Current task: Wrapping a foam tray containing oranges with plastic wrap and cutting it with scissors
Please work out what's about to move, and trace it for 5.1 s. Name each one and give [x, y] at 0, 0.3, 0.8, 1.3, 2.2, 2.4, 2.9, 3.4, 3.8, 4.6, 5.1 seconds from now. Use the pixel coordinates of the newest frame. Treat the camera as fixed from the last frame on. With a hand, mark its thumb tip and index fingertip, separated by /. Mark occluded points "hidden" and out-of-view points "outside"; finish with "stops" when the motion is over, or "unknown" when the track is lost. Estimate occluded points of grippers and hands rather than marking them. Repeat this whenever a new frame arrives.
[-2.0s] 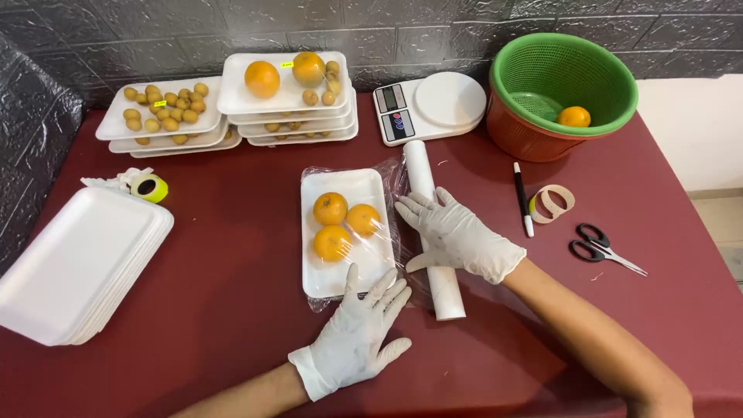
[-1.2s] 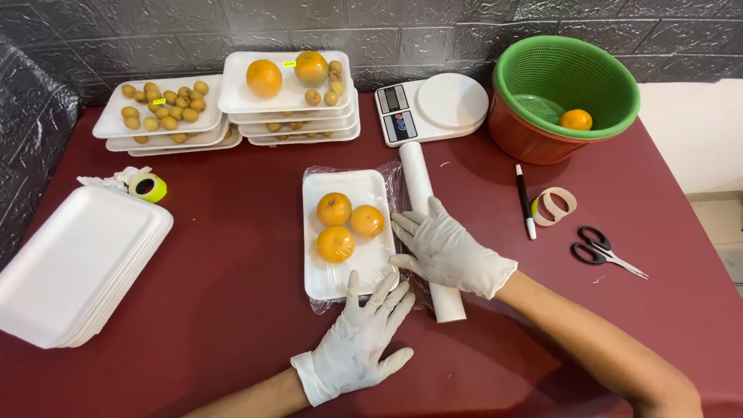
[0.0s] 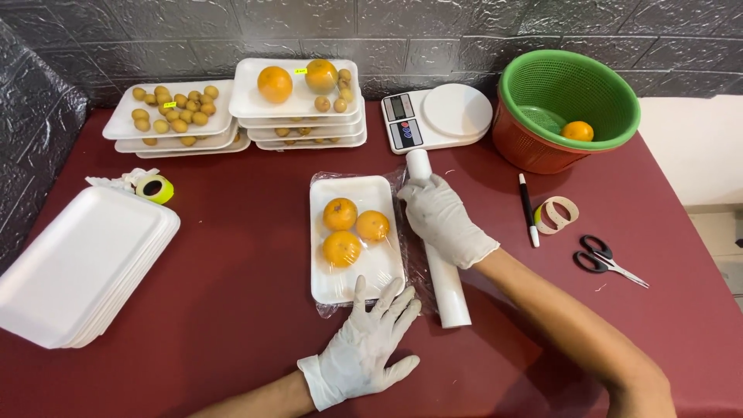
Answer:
roll of plastic wrap: [438, 237] [436, 235] [440, 235] [434, 234] [433, 234] [433, 234] [433, 234] [437, 237] [441, 239] [449, 233] [461, 231]
left hand: [418, 360]/[417, 299] [418, 360]/[418, 299] [417, 356]/[425, 309] [343, 264]/[344, 224] [341, 260]/[325, 218] [340, 259]/[325, 218] [320, 254]/[305, 218] [321, 250]/[306, 211] [356, 199]/[359, 189] [398, 179]/[397, 178] [400, 177]/[397, 174]
right hand: [419, 205]/[403, 200] [411, 194]/[403, 188] [425, 230]/[408, 222] [426, 263]/[405, 243] [426, 299]/[410, 267] [425, 301]/[409, 268] [425, 311]/[410, 276] [430, 285]/[435, 259] [432, 272]/[441, 251] [436, 219]/[458, 185] [444, 221]/[456, 182]

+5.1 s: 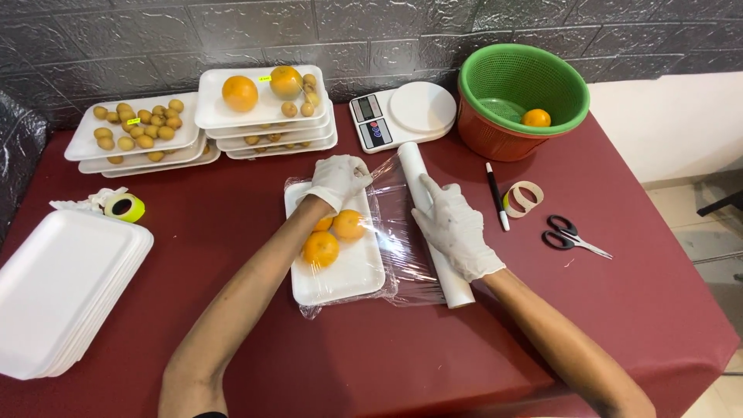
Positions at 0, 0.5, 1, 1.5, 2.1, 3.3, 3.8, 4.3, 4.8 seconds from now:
left hand: [371, 178]/[369, 175] [382, 234]/[383, 233] [370, 237]/[376, 240] [368, 221]/[377, 223] [369, 234]/[380, 226] [375, 282]/[373, 271] [379, 294]/[382, 280] [361, 214]/[389, 184] [346, 180]/[367, 149]
right hand: [416, 215]/[423, 177] [412, 215]/[411, 182] [415, 215]/[410, 182] [415, 215]/[410, 182] [415, 215]/[411, 181] [415, 221]/[409, 180] [415, 222]/[411, 178] [435, 209]/[437, 177] [548, 220]/[550, 222]

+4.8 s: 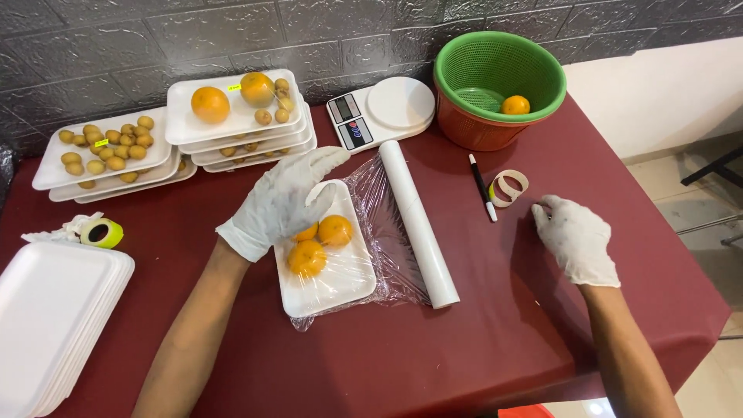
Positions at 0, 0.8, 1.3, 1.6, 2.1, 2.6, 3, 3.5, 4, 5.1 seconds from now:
black-handled scissors: [560, 222] [558, 221] [555, 233] [545, 259] [428, 345] [450, 340] [442, 331] [433, 319] [430, 300] [433, 292]
left hand: [328, 187]/[346, 154] [328, 205]/[348, 180] [364, 274]/[371, 279] [361, 286]/[361, 291] [397, 313]/[387, 282] [406, 313]/[400, 280] [411, 290]/[401, 290] [411, 284]/[402, 288] [411, 286]/[401, 286] [402, 274]/[392, 282]
right hand: [536, 207]/[539, 209] [544, 227]/[550, 222] [562, 250]/[564, 236] [544, 281]/[542, 249] [427, 354]/[410, 330] [446, 341]/[432, 336] [439, 330]/[420, 332] [430, 320]/[414, 313] [426, 300]/[424, 336] [430, 286]/[434, 322]

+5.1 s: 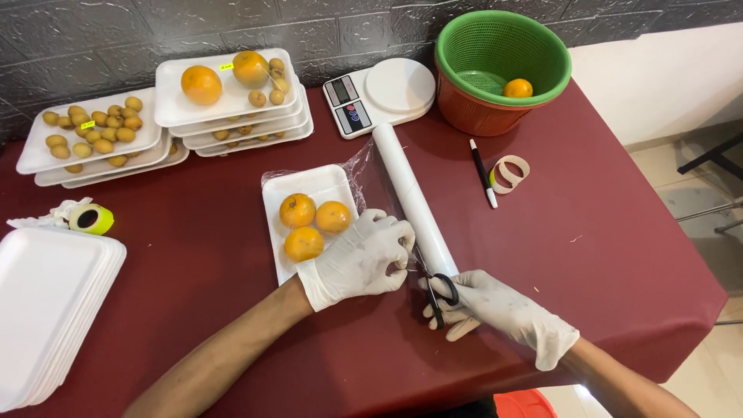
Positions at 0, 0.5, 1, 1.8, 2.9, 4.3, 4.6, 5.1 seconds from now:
black-handled scissors: [431, 282] [434, 291] [425, 273] [418, 256] [421, 253] [414, 238] [410, 228] [406, 222]
left hand: [399, 263]/[388, 272] [396, 266]/[388, 273] [405, 279]/[388, 271] [405, 280]/[386, 274] [387, 151]/[391, 139] [392, 159]/[397, 139] stops
right hand: [428, 276]/[431, 313] [430, 283]/[429, 315] [414, 268]/[429, 301] [409, 252]/[416, 279] [407, 247]/[418, 276] [395, 231]/[409, 258] [394, 225]/[403, 248] [392, 220]/[401, 239]

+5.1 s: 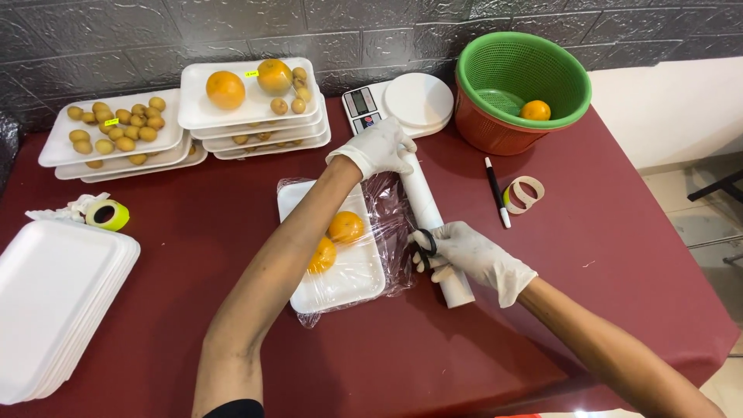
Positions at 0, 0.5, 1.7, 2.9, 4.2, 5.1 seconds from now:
roll of plastic wrap: [428, 218] [430, 221] [432, 224] [430, 225] [440, 219] [403, 173]
black-handled scissors: [419, 238] [417, 229] [405, 196] [397, 180] [491, 221] [501, 244]
left hand: [408, 175]/[412, 157] [409, 173]/[413, 157] [410, 179]/[413, 159] [411, 174]/[409, 160] [422, 170]/[420, 157] [390, 172]/[386, 177]
right hand: [406, 235]/[413, 255] [399, 226]/[406, 248] [388, 195]/[399, 213] [378, 179]/[389, 190] [492, 235]/[497, 213] [510, 252]/[508, 241]

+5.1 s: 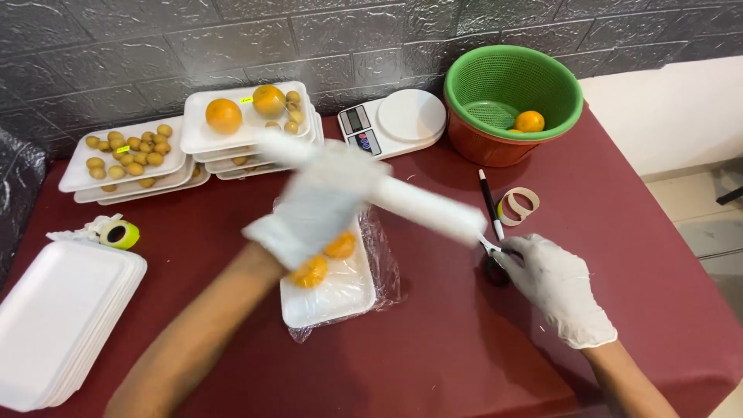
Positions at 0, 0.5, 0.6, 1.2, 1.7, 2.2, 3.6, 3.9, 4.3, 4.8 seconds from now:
roll of plastic wrap: [371, 186] [206, 254] [206, 253] [190, 267] [164, 268] stops
left hand: [375, 184]/[371, 190] [229, 251]/[200, 229] [233, 253]/[202, 236] [260, 242]/[242, 209] [280, 245]/[277, 217] [281, 244]/[278, 220] [280, 244]/[278, 217] [275, 242]/[275, 215] [275, 242]/[274, 214] [279, 286]/[275, 306]
right hand: [502, 262]/[501, 252] [376, 245]/[363, 216] [374, 248]/[363, 220] [384, 236]/[372, 218] [373, 242]/[363, 212] [371, 210]/[358, 183] [384, 285]/[375, 251] [378, 287]/[369, 256] [357, 313]/[362, 297] [338, 191]/[330, 178]

